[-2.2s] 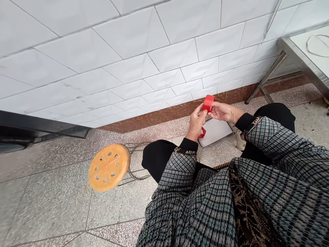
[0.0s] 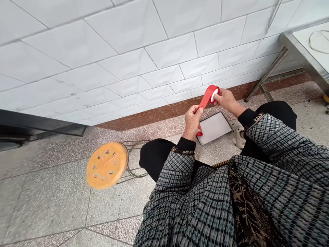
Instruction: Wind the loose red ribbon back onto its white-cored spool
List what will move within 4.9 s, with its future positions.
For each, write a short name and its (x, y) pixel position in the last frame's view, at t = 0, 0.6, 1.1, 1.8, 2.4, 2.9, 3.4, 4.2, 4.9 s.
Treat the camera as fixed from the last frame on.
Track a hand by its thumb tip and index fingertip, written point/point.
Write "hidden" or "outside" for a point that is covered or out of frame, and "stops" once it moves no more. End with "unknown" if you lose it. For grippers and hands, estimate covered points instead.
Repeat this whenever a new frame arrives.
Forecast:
red ribbon on white-cored spool: (213, 94) (208, 99) (210, 98) (209, 103) (206, 106) (212, 96) (210, 99) (208, 104) (214, 93)
left hand: (205, 105)/(202, 110) (209, 105)/(204, 113) (207, 106)/(203, 117) (211, 109)/(206, 104) (210, 111)/(206, 107) (207, 105)/(203, 112) (209, 105)/(204, 114) (211, 110)/(206, 105) (207, 106)/(204, 111)
right hand: (213, 96)/(214, 95) (207, 103)/(206, 104) (209, 103)/(207, 103) (205, 105)/(206, 108) (208, 108)/(210, 103) (210, 99)/(211, 99) (208, 102)/(208, 103) (204, 107)/(206, 108) (213, 94)/(215, 93)

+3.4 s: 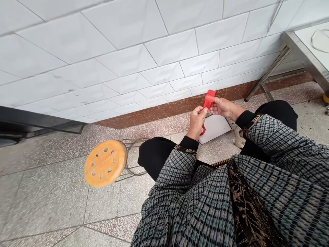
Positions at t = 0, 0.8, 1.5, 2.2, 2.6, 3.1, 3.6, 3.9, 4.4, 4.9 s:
red ribbon on white-cored spool: (210, 97) (208, 103) (215, 92) (212, 96) (211, 99) (208, 102) (213, 94) (214, 93) (213, 92) (211, 100)
left hand: (209, 104)/(204, 112) (211, 109)/(207, 103) (208, 104)/(204, 110) (210, 104)/(206, 112) (210, 107)/(205, 105) (210, 107)/(206, 103) (207, 102)/(204, 108) (204, 102)/(202, 110) (209, 106)/(202, 114) (212, 107)/(206, 102)
right hand: (208, 100)/(208, 102) (205, 105)/(206, 107) (214, 93)/(216, 92) (209, 99)/(207, 100) (206, 101)/(207, 104) (205, 105)/(206, 104) (214, 96)/(215, 95) (215, 95)/(214, 94) (210, 97)/(210, 99) (205, 101)/(207, 106)

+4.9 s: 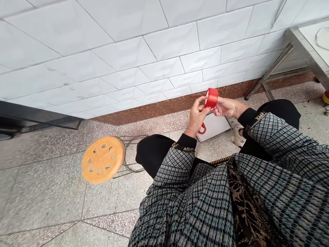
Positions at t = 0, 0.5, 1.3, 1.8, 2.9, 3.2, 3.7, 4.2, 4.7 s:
red ribbon on white-cored spool: (212, 97) (208, 100) (213, 91) (210, 97) (208, 101) (215, 89) (212, 93) (211, 95) (211, 98)
left hand: (213, 105)/(207, 100) (211, 106)/(207, 100) (210, 102)/(205, 108) (211, 104)/(204, 104) (211, 107)/(207, 102) (207, 100)/(204, 105) (206, 100)/(203, 109) (207, 99)/(204, 110) (210, 104)/(205, 103)
right hand: (205, 98)/(207, 104) (206, 104)/(207, 99) (209, 95)/(211, 96) (206, 99)/(207, 102) (206, 103)/(208, 98) (214, 92)/(216, 89) (210, 95)/(211, 98) (209, 97)/(209, 99) (205, 99)/(207, 103)

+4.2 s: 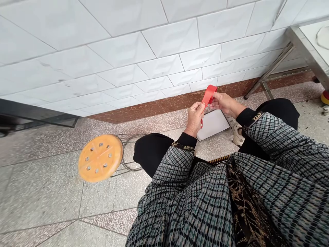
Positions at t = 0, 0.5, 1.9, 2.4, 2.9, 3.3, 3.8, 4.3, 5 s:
red ribbon on white-cored spool: (211, 93) (210, 97) (213, 92) (213, 91) (212, 98) (209, 100) (216, 88) (216, 89) (213, 94)
left hand: (206, 98)/(203, 109) (210, 103)/(205, 102) (207, 100)/(205, 106) (208, 101)/(206, 107) (212, 106)/(208, 98) (210, 106)/(208, 101) (208, 101)/(206, 108) (211, 105)/(208, 112) (211, 105)/(206, 113)
right hand: (209, 96)/(209, 98) (204, 97)/(206, 102) (212, 93)/(212, 96) (208, 94)/(208, 96) (204, 98)/(207, 105) (206, 103)/(208, 99) (212, 92)/(213, 94) (212, 94)/(211, 95) (207, 97)/(208, 99)

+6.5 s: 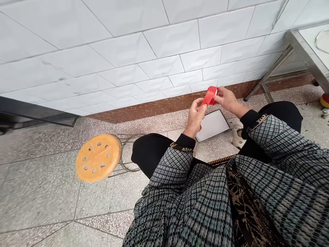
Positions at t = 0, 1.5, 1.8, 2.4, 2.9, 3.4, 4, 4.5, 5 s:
red ribbon on white-cored spool: (212, 95) (212, 100) (211, 101) (214, 93) (215, 93) (213, 99) (211, 102) (217, 93) (215, 93)
left hand: (208, 102)/(205, 103) (212, 109)/(209, 101) (212, 110)/(208, 102) (209, 104)/(207, 106) (212, 104)/(212, 112) (212, 109)/(208, 101) (212, 110)/(209, 102) (210, 104)/(209, 110) (210, 106)/(211, 112)
right hand: (211, 99)/(212, 95) (205, 97)/(209, 108) (205, 102)/(208, 105) (212, 96)/(214, 94) (209, 95)/(210, 98) (207, 100)/(210, 104) (207, 105)/(207, 101) (217, 95)/(215, 95) (213, 98)/(212, 98)

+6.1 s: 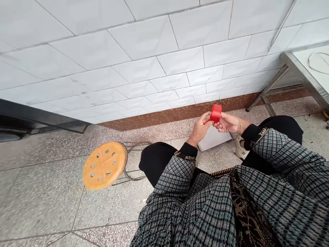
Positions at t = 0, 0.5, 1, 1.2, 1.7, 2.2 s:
red ribbon on white-cored spool: (216, 113) (210, 99) (218, 88) (220, 92) (217, 96) (216, 99)
left hand: (215, 121)/(212, 114) (210, 104)/(208, 101) (212, 97)/(212, 106) (215, 98)/(215, 107) (216, 102)/(214, 109) (216, 107)/(214, 100)
right hand: (210, 115)/(212, 120) (208, 102)/(210, 98) unknown

